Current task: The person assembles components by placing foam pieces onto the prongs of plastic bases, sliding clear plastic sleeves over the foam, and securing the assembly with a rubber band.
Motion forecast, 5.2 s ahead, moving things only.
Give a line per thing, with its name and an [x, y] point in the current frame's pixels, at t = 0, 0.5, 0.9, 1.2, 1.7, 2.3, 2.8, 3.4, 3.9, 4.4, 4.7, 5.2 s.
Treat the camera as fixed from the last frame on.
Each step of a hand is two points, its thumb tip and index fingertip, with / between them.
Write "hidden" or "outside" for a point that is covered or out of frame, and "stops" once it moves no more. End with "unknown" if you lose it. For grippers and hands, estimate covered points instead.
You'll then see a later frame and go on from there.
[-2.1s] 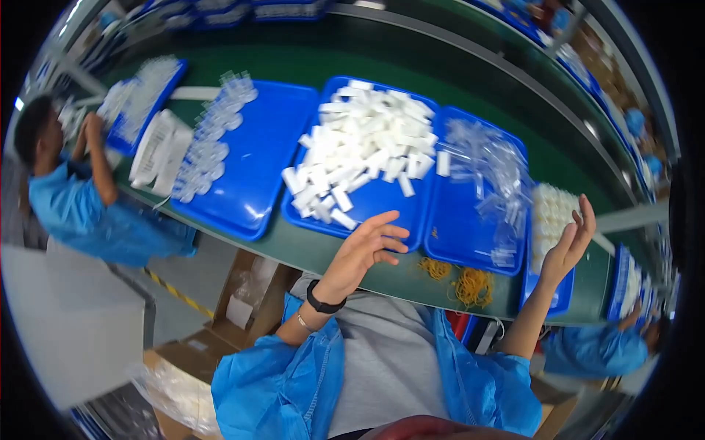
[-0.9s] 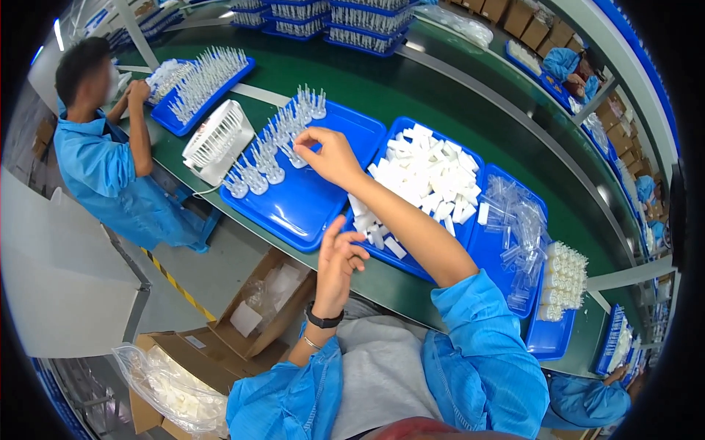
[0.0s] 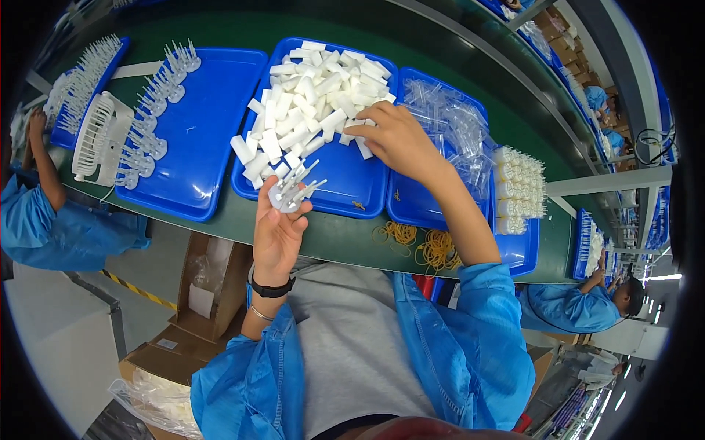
plastic base with prongs: [289, 195] [302, 202] [306, 202] [310, 202] [322, 210] [318, 210] [325, 212] [337, 219] [327, 213] [318, 205] [322, 208] [326, 210]
white foam piece: [365, 147] [364, 132] [366, 151] [379, 166] [367, 192] [379, 190] [370, 198] [354, 221] [342, 214] [340, 206] [345, 209] [348, 214]
white foam piece: hidden [347, 147] [347, 147] [347, 147] [347, 147] [347, 147] [347, 147] [347, 147] [349, 158] [388, 176] [378, 183] [372, 186]
left hand: [269, 210]/[272, 174] [280, 209]/[288, 179] [285, 207]/[294, 178] [290, 207]/[298, 180] [307, 213]/[315, 187] [300, 212]/[310, 188] [313, 217]/[321, 192] [332, 225]/[335, 197] [320, 213]/[326, 189] [317, 214]/[313, 187] [323, 219]/[317, 191] [328, 223]/[324, 194]
right hand: [370, 142]/[353, 128] [365, 137]/[363, 127] [375, 164]/[372, 140] [384, 185]/[395, 162] [375, 218]/[380, 196] [390, 210]/[398, 193] [383, 211]/[391, 197] [370, 214]/[361, 201] [357, 162]/[342, 151] [386, 182]/[389, 160] [377, 191]/[380, 169] [384, 180]/[382, 159]

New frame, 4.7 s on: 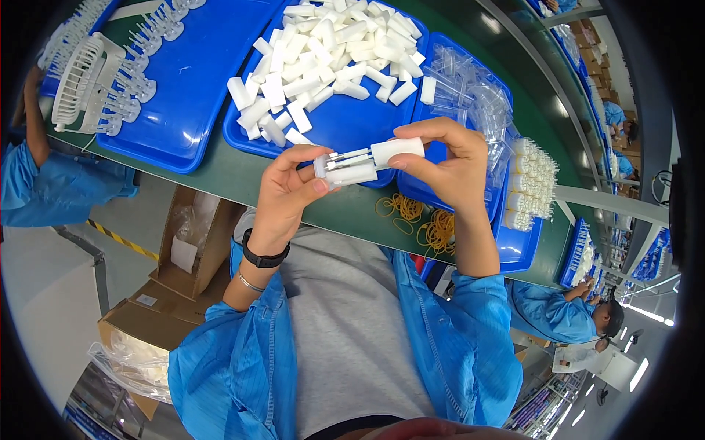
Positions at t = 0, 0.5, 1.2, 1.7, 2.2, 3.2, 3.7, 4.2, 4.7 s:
plastic base with prongs: [325, 169] [329, 173] [331, 175] [330, 177] [341, 186] [322, 174] [323, 166] [326, 169] [329, 175]
white foam piece: [352, 175] [357, 181] [359, 187] [355, 188] [368, 200] [350, 183] [353, 177] [355, 179] [358, 184]
white foam piece: [398, 151] [392, 153] [385, 161] [395, 165] [364, 181] [346, 168] [350, 169] [352, 172] [354, 177]
white foam piece: [351, 89] [351, 89] [351, 89] [351, 89] [351, 89] [365, 92] [406, 143] [394, 146] [389, 151]
left hand: [325, 182]/[321, 149] [330, 187]/[329, 153] [333, 191]/[334, 156] [329, 190]/[332, 156] [343, 202]/[348, 166] [317, 178]/[325, 146] [323, 178]/[322, 145] [327, 183]/[324, 150] [331, 190]/[330, 155]
right hand: [394, 159]/[401, 134] [406, 148]/[409, 123] [405, 174]/[405, 158] [418, 178]/[414, 162] [387, 192]/[382, 179] [376, 105]/[370, 85] [425, 146]/[425, 138] [416, 149]/[412, 139] [412, 162]/[404, 144]

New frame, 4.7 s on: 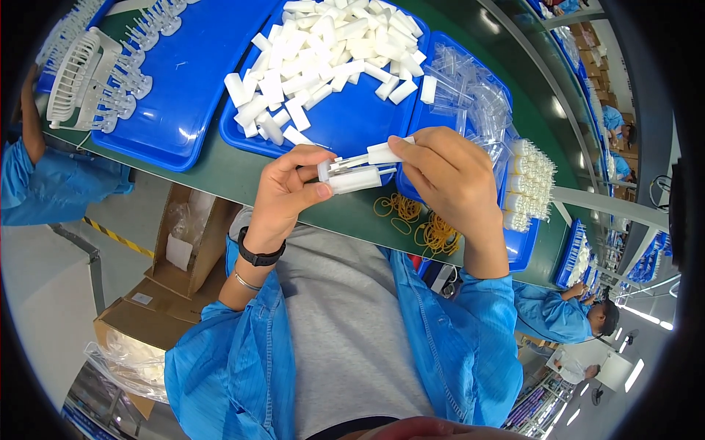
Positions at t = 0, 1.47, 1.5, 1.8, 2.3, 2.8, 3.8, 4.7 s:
plastic base with prongs: [327, 174] [322, 175] [322, 175] [323, 170] [330, 173] [329, 177] [335, 188] [320, 169]
white foam piece: [390, 151] [347, 170] [347, 169] [348, 168] [356, 176] [356, 180] hidden hidden
white foam piece: [403, 92] [405, 102] [406, 104] [414, 137] [401, 159] [400, 163] [360, 180] [346, 155]
white foam piece: [387, 87] [387, 87] [387, 87] [387, 87] [387, 87] [387, 87] [387, 87] [398, 110]
left hand: [329, 190]/[329, 154] [324, 179]/[331, 145] [322, 175]/[328, 143] [324, 182]/[328, 145] [332, 189]/[331, 150] [332, 197]/[332, 155] [336, 205]/[341, 165] [322, 179]/[325, 146]
right hand: [412, 162]/[405, 144] [415, 107]/[408, 92] [416, 109]/[410, 95] [420, 146]/[420, 125] [417, 174]/[406, 156] [417, 183]/[402, 157] [404, 192]/[385, 182] [404, 122]/[408, 105]

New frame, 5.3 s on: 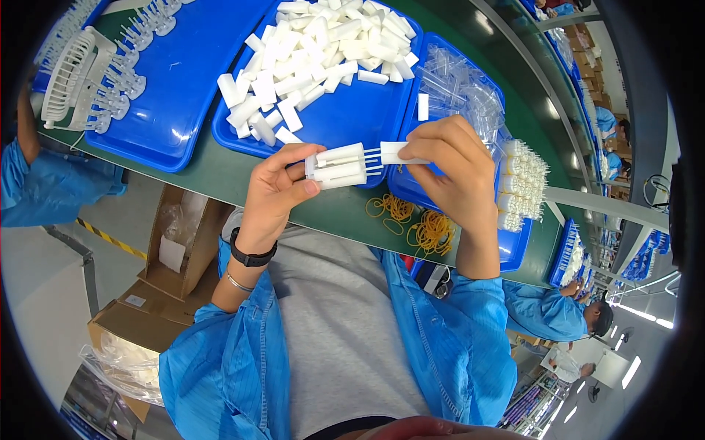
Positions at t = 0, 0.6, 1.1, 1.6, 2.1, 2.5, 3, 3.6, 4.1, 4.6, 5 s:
plastic base with prongs: [313, 169] [311, 172] [308, 173] [310, 174] [319, 181] [324, 181] [320, 178] [317, 179] [319, 180] stops
white foam piece: [339, 154] [339, 156] [337, 157] [340, 159] [346, 169] stops
white foam piece: [404, 153] [402, 157] [399, 156] [401, 157] [388, 170] [390, 171] [384, 169] [383, 160] [386, 163] stops
left hand: [318, 187]/[317, 148] [315, 189]/[313, 149] [312, 188]/[310, 149] [313, 191]/[313, 151] [321, 198]/[323, 158] stops
right hand: [411, 160]/[411, 151] [403, 168]/[402, 156] [399, 180]/[403, 156] [418, 180]/[405, 159] [396, 189]/[394, 169] [398, 195]/[395, 174] [392, 187]/[389, 170] [402, 174]/[391, 162] [402, 178]/[400, 160] [405, 188]/[401, 165] [403, 185]/[397, 166]

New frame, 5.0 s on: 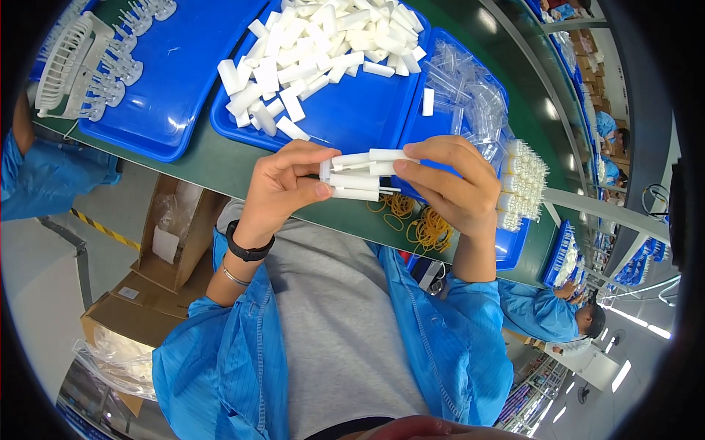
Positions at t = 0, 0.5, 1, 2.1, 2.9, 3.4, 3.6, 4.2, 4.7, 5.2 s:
plastic base with prongs: [326, 174] [332, 184] [326, 222] [316, 164] [315, 168] [319, 173] [319, 176] [317, 175] stops
white foam piece: [393, 162] [362, 177] [357, 221] hidden hidden hidden hidden hidden hidden hidden
clear plastic sleeve: hidden hidden hidden [455, 142] [406, 166] [394, 172] [383, 177] [387, 179] [383, 181] [382, 178]
left hand: [328, 190]/[331, 150] [335, 199]/[339, 159] [323, 244]/[340, 207] [320, 181]/[322, 141] [330, 184]/[330, 146] [338, 189]/[337, 153] [341, 190]/[343, 157] [342, 190]/[343, 168] stops
right hand: [409, 181]/[405, 162] [392, 194]/[388, 184] [383, 238]/[381, 221] [462, 151]/[459, 134] [407, 171]/[408, 151] [395, 186]/[399, 160] [388, 202]/[392, 173] [389, 195]/[390, 176] [389, 204]/[393, 174] [382, 196]/[389, 169]

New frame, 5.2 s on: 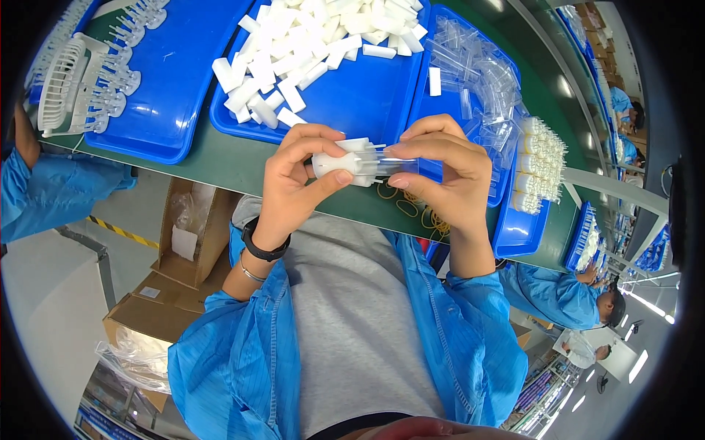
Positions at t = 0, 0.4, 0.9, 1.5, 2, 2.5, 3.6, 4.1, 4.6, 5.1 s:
white foam piece: [435, 81] [435, 81] [435, 81] [435, 81] [441, 81] [325, 117] stops
clear plastic sleeve: hidden hidden hidden hidden hidden hidden [432, 111] [420, 151] [406, 161] [402, 167]
left hand: [348, 176]/[345, 154] [350, 173]/[347, 155] [346, 174]/[346, 153] [331, 177]/[332, 140] [336, 175]/[333, 141] [333, 173]/[334, 139] [334, 174]/[335, 140] [339, 169]/[339, 137] [346, 176]/[347, 145] [354, 181]/[355, 155]
right hand: [389, 182]/[393, 153] [384, 181]/[393, 156] [390, 178]/[393, 146] [366, 178]/[364, 147] [438, 103]/[447, 81] [454, 94]/[456, 82] [436, 116]/[433, 99] [422, 163]/[419, 138] [408, 171]/[411, 148] [405, 181]/[407, 155]

